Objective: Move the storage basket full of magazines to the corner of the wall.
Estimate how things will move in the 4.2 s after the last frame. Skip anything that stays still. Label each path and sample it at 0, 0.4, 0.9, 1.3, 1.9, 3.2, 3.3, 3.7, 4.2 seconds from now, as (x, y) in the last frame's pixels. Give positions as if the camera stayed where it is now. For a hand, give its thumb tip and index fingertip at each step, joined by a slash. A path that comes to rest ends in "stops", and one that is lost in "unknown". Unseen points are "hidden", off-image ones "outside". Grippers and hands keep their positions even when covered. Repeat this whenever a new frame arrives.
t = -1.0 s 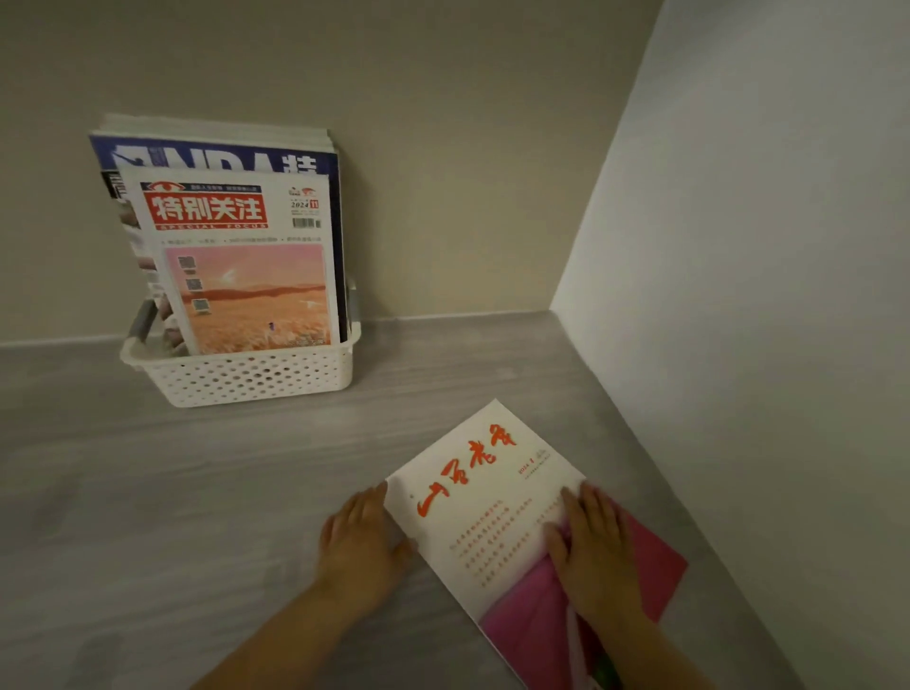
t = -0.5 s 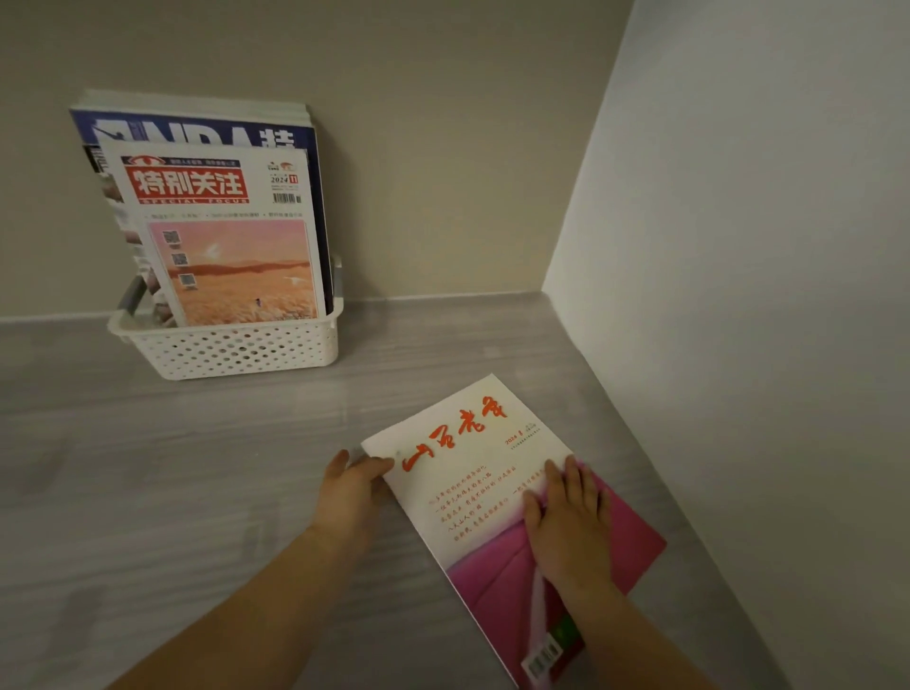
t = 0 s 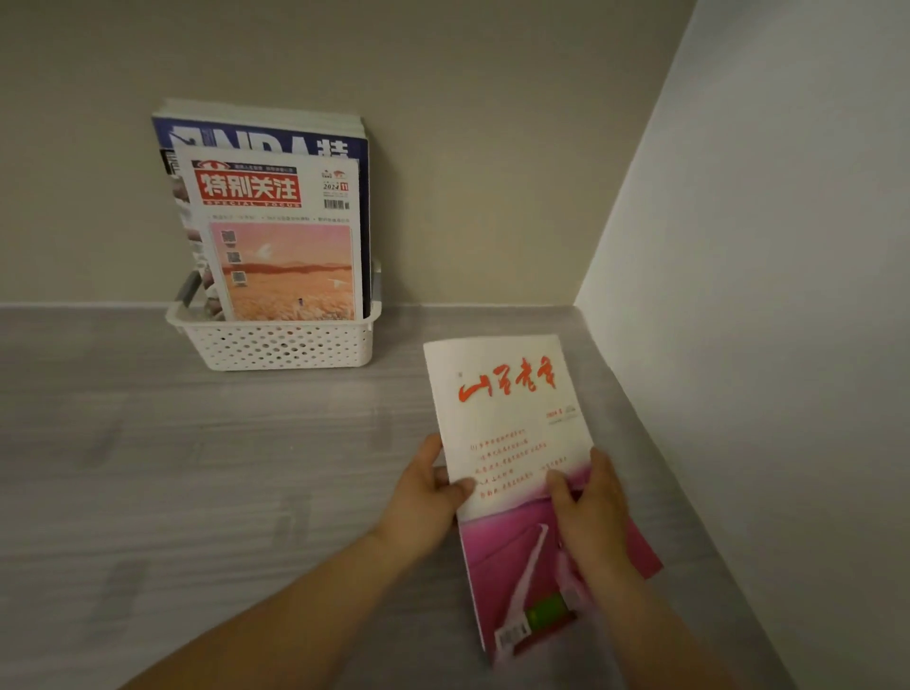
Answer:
white and pink magazine with red calligraphy: (526, 481) (425, 304) (243, 153) (273, 232) (287, 243) (308, 256) (341, 278) (626, 451) (727, 565)
white perforated storage basket with magazines: (280, 336) (280, 336) (280, 336) (280, 336) (275, 331) (269, 394) (293, 429) (494, 599) (565, 632)
left hand: (473, 478)/(469, 432) (335, 301)/(337, 268) (142, 147)/(140, 132) (197, 229)/(198, 217) (227, 274)/(212, 263) (221, 307)/(218, 296) (253, 324)/(252, 309) (493, 436)/(494, 414) (604, 490)/(599, 469)
right hand: (548, 468)/(579, 445) (513, 340)/(504, 320) (353, 197)/(349, 186) (354, 250)/(351, 248) (345, 268)/(369, 252) (374, 319)/(383, 298) (408, 346)/(421, 329) (675, 589)/(718, 588) outside/(790, 689)

